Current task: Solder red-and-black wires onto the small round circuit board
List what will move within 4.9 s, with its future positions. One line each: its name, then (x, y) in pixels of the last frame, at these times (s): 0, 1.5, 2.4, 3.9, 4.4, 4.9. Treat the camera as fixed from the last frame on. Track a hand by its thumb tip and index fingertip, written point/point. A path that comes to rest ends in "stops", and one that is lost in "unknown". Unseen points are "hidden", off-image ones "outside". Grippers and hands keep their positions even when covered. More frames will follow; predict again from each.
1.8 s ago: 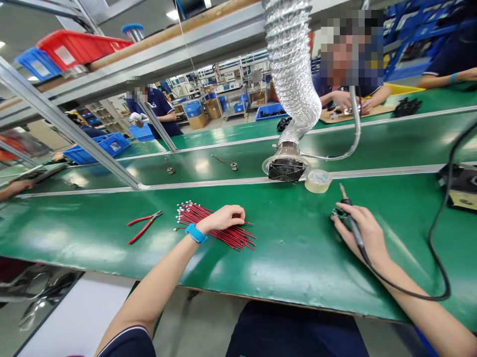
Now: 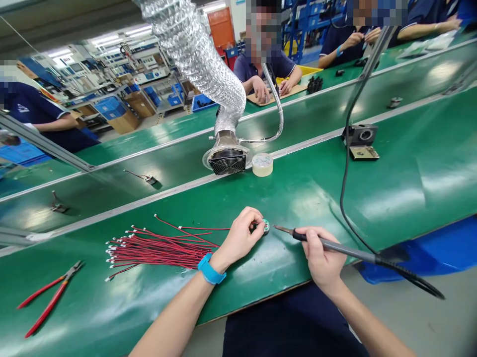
soldering iron: (328, 244) (333, 242) (325, 240) (312, 130) (325, 116) (319, 125)
right hand: (308, 229)/(296, 230) (311, 225)/(297, 230) (303, 225)/(291, 229) (310, 130)/(310, 123) (328, 120)/(327, 106) (319, 120)/(317, 116)

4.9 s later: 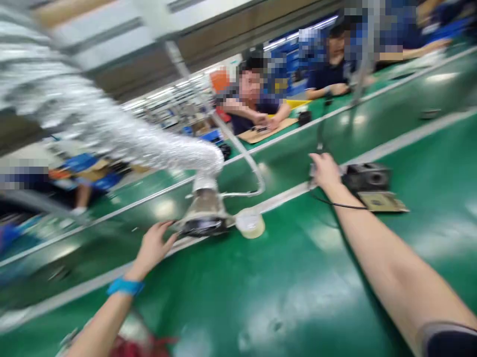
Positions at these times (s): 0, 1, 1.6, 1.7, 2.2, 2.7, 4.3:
soldering iron: (315, 167) (289, 317) outside outside outside outside outside
right hand: (313, 162)/(311, 156) (266, 317)/(267, 276) (248, 350)/(240, 321) (249, 355)/(238, 329) outside/(240, 329) outside outside

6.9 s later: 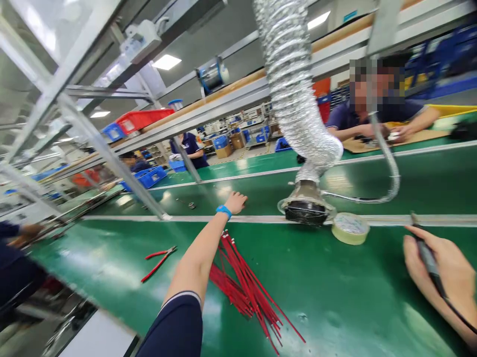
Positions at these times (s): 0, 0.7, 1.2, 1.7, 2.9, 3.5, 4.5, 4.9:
soldering iron: hidden (450, 212) (454, 221) (458, 231) (370, 351) outside outside outside
small round circuit board: outside outside hidden hidden (361, 341) (366, 335) (382, 338) (382, 338)
red-and-black wire with white plug: hidden hidden hidden hidden (279, 296) (290, 292) (297, 294) (298, 293)
left hand: (243, 207)/(244, 203) (253, 277)/(265, 260) (242, 268)/(240, 255) (265, 275)/(261, 280) (342, 317)/(337, 321) (347, 323)/(341, 326) stops

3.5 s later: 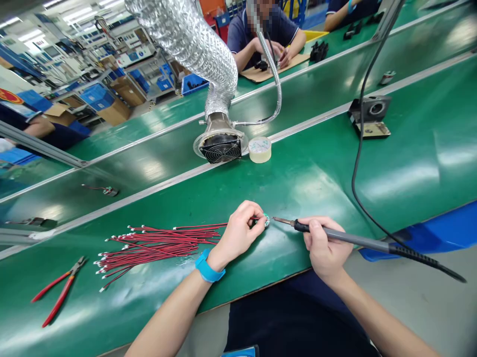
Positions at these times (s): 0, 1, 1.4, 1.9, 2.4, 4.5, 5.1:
soldering iron: (337, 236) (333, 230) (339, 233) (320, 175) (301, 141) (321, 132) (294, 201)
small round circuit board: (265, 220) (268, 219) (269, 218) (258, 226) (239, 216) hidden (128, 179)
small round circuit board: (388, 77) (388, 77) (388, 77) hidden hidden hidden (283, 196)
red-and-black wire with white plug: (209, 226) (220, 221) (221, 220) (189, 227) (165, 221) (113, 180) (105, 184)
left hand: (265, 219)/(262, 223) (265, 218)/(264, 223) (265, 219)/(264, 223) (267, 223)/(265, 224) (254, 226)/(241, 216) (167, 165)/(158, 158) (228, 221)/(224, 227)
right hand: (312, 221)/(300, 223) (306, 216)/(294, 220) (313, 216)/(299, 219) (300, 161)/(302, 152) (294, 136)/(297, 126) (312, 129)/(318, 117) (283, 197)/(275, 184)

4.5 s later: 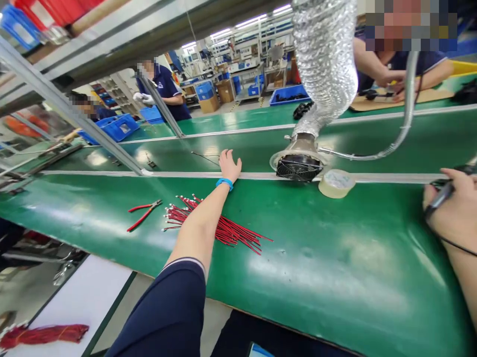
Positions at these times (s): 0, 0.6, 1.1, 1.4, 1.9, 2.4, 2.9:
soldering iron: (441, 195) (370, 260) (356, 266) (349, 272) (444, 350) (436, 340) (449, 343)
small round circuit board: hidden (360, 246) (348, 253) (341, 258) (346, 259) stops
red-and-black wire with white plug: hidden hidden (285, 225) (284, 232) (269, 239) stops
left hand: (240, 159)/(236, 151) (276, 235)/(269, 238) (327, 236)/(325, 235) (328, 243)/(323, 248) (332, 254)/(324, 255) stops
right hand: (426, 186)/(445, 175) (354, 248)/(350, 229) (333, 251)/(341, 232) (326, 258)/(334, 235) (397, 298)/(374, 287) (390, 292)/(368, 281) (405, 294)/(380, 285)

